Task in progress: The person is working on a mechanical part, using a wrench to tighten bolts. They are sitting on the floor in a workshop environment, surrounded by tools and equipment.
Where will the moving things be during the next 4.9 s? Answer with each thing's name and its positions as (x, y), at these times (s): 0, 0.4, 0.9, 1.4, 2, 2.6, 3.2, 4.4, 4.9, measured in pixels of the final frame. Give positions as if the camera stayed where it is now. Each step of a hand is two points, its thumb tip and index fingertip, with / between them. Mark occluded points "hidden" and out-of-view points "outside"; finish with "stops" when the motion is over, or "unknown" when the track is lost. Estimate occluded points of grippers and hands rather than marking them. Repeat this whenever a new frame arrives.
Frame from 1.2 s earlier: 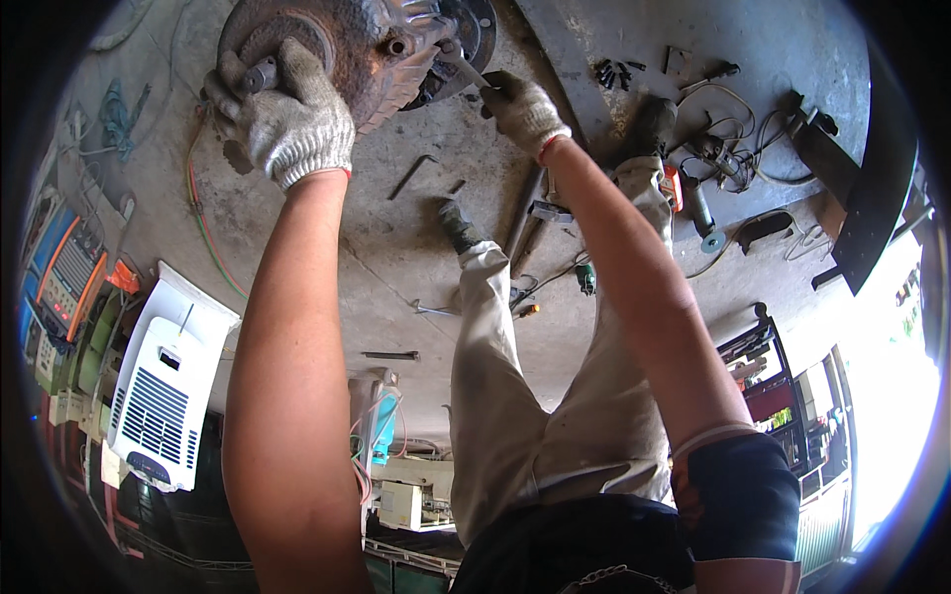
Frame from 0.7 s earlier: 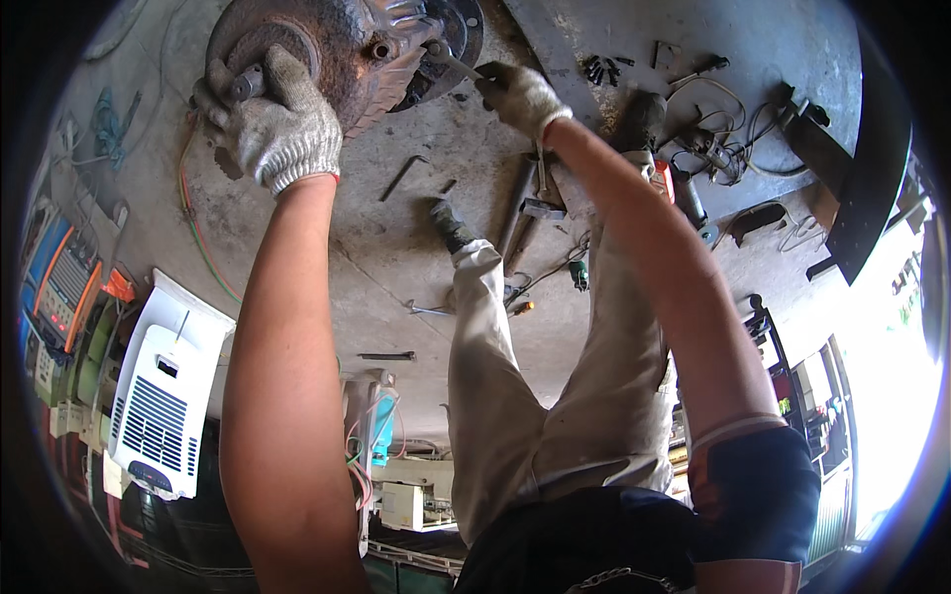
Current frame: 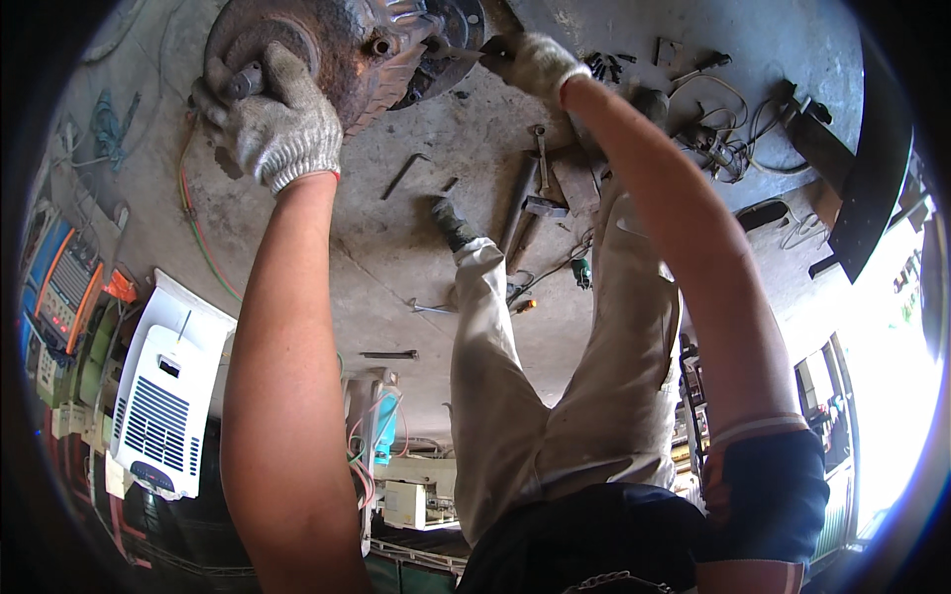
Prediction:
silver combination wrench: (478, 56) (480, 17) (451, 86) (457, 85) (451, 88) (461, 75) hidden (440, 280) (430, 270)
left hand: (290, 43)/(211, 67) (292, 43)/(208, 64) (285, 46)/(238, 66) (293, 43)/(221, 63) (299, 44)/(221, 60) (293, 43)/(231, 61) (305, 38)/(241, 51) (281, 29)/(213, 79) (289, 12)/(213, 44)
right hand: (480, 59)/(483, 49) (478, 16)/(481, 8) (450, 94)/(449, 100) (453, 92)/(453, 98) (442, 88)/(442, 100) (438, 49)/(454, 87) (474, 43)/(446, 25) (440, 304)/(424, 297) (427, 274)/(414, 270)

